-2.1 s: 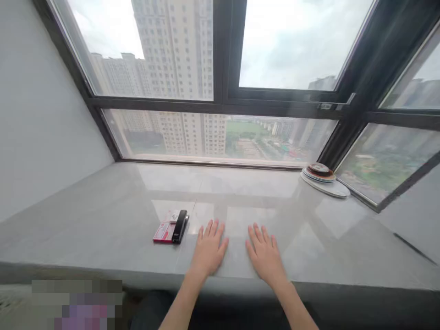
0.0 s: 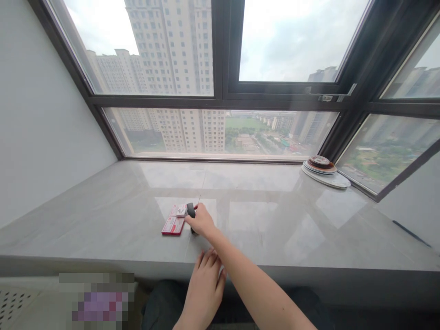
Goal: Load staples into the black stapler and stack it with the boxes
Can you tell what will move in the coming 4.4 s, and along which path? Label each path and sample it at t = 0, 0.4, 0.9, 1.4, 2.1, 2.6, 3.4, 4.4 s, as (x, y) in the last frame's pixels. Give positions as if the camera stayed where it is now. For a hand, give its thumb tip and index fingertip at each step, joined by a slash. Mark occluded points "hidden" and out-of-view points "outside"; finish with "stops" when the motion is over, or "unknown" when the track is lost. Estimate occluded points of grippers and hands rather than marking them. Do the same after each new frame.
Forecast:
black stapler: (192, 216) (237, 222) (236, 216) (244, 218) (244, 218) (244, 218) (244, 218) (247, 225)
pink staple box: (177, 225) (177, 225) (177, 225) (180, 225) (243, 237) (240, 237) (252, 236) (248, 241)
left hand: (220, 271)/(228, 255) (232, 246)/(232, 232) (233, 237)/(231, 222) (206, 230)/(201, 219) (242, 243)/(241, 225) (240, 243)/(240, 225) (240, 241)/(237, 227) (232, 236)/(228, 230)
right hand: (188, 217)/(195, 209) (245, 226)/(238, 217) (237, 209)/(239, 207) (272, 221)/(269, 216) (250, 231)/(252, 239) (247, 236)/(246, 237) (264, 240)/(261, 231) (235, 227)/(234, 227)

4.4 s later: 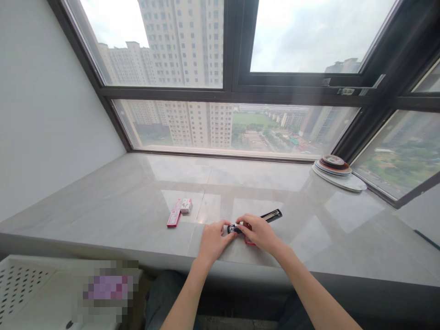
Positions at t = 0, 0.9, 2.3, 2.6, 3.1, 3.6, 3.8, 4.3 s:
pink staple box: (174, 217) (174, 217) (174, 217) (174, 217) (201, 227) (243, 233) stops
pink staple box: (177, 205) (177, 205) (177, 205) (177, 205) (177, 205) (177, 205) (177, 205) (182, 215)
left hand: (236, 233)/(231, 227) (235, 232)/(231, 226) (242, 246)/(247, 221) (207, 218)/(204, 217) (203, 236)/(202, 219) (246, 249)/(249, 226) (240, 237)/(240, 211) (184, 220)/(184, 206)
right hand: (239, 225)/(238, 225) (271, 218)/(267, 215) (252, 227)/(249, 220) (251, 228)/(254, 218) (249, 230)/(251, 221) stops

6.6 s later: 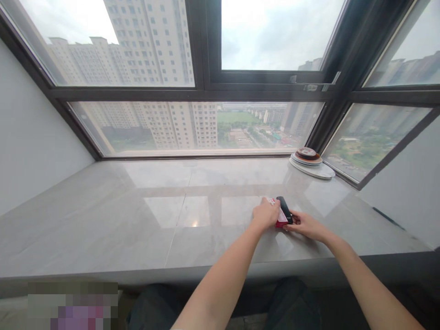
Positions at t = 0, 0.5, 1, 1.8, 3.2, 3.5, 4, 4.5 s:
black stapler: (285, 210) (283, 210) (283, 210) (283, 210) (283, 210) (271, 212) (231, 219) (239, 224)
pink staple box: (280, 225) (277, 223) (277, 223) (277, 223) (277, 223) (264, 226) (233, 230) (203, 235)
pink staple box: (281, 221) (277, 220) (277, 220) (277, 220) (277, 220) (264, 222) (219, 230) (169, 239)
pink staple box: (281, 215) (278, 215) (278, 215) (278, 215) (278, 215) (264, 217) (211, 224) (184, 216)
small white box: (272, 203) (271, 204) (271, 204) (271, 204) (271, 204) (259, 205) (209, 201) (209, 201)
left hand: (281, 202)/(268, 199) (210, 223)/(212, 213) (208, 231)/(208, 217) (212, 235)/(211, 217) (212, 235)/(210, 218) (212, 234)/(211, 219) (216, 225)/(206, 210) (187, 216)/(181, 210)
right hand: (287, 227)/(282, 215) (237, 240)/(235, 221) unknown

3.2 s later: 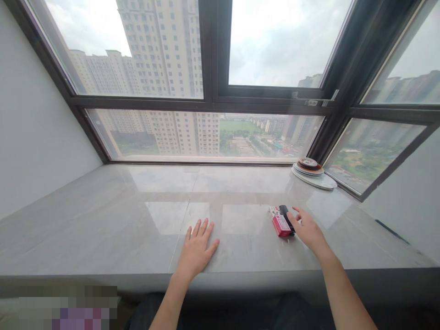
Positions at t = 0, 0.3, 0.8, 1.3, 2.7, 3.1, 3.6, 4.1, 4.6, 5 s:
black stapler: (287, 218) (275, 220) (236, 225) (243, 231) (223, 230) (242, 230) (243, 229) (243, 229) (246, 229) (242, 229)
pink staple box: (281, 232) (268, 233) (238, 236) (208, 240) hidden (228, 245) (233, 247) (225, 249) stops
pink staple box: (281, 228) (268, 230) (224, 235) (175, 242) stops
pink staple box: (282, 224) (268, 225) (216, 229) (190, 220) stops
small white box: (275, 212) (263, 213) (215, 207) stops
left hand: (216, 240)/(215, 223) (216, 240)/(215, 225) (221, 231)/(212, 215) (193, 221)/(187, 214) (228, 257)/(229, 238) (222, 254)/(224, 243) (223, 255)/(225, 244) (220, 256)/(223, 244) (222, 256)/(224, 240) (221, 256)/(223, 244)
right hand: (289, 215)/(290, 209) (274, 220)/(271, 222) (237, 225)/(234, 224) (245, 230)/(242, 229) (219, 230)/(222, 226) (270, 219)/(260, 225) (241, 240)/(244, 249) (227, 231)/(226, 234) (219, 230)/(219, 232) (225, 250)/(227, 253)

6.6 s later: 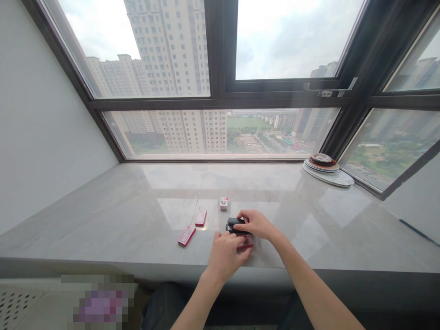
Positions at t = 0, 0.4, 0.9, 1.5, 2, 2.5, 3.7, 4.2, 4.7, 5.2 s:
black stapler: (236, 225) (236, 226) (238, 225) (246, 226) (203, 224) (193, 216) stops
pink staple box: (246, 241) (199, 239) (208, 232) hidden hidden hidden (183, 225) stops
pink staple box: (201, 217) (201, 217) (202, 217) (217, 208) hidden hidden (180, 209) stops
small white box: (224, 204) (224, 204) (224, 204) (225, 209) (197, 216) (186, 210) stops
left hand: (249, 248)/(249, 243) (202, 239)/(199, 240) (211, 230)/(206, 213) (227, 219)/(228, 210) (194, 227)/(200, 218) (179, 219)/(184, 209) (236, 233)/(235, 218) stops
right hand: (237, 227)/(240, 224) (237, 227)/(240, 224) (238, 225)/(240, 222) (246, 223)/(244, 220) (205, 224)/(203, 218) (207, 211)/(206, 207) (250, 234)/(251, 218) (250, 234)/(251, 219) unknown

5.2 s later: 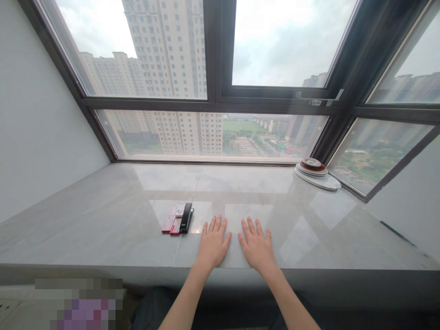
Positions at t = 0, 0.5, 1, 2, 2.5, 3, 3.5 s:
black stapler: (186, 218) (186, 218) (186, 218) (186, 218) (187, 217) (232, 225) (242, 219)
left hand: (230, 234)/(228, 219) (230, 235)/(228, 219) (230, 234)/(228, 220) (227, 238)/(228, 223) (219, 262)/(223, 244) (230, 244)/(230, 231) (226, 237)/(225, 223)

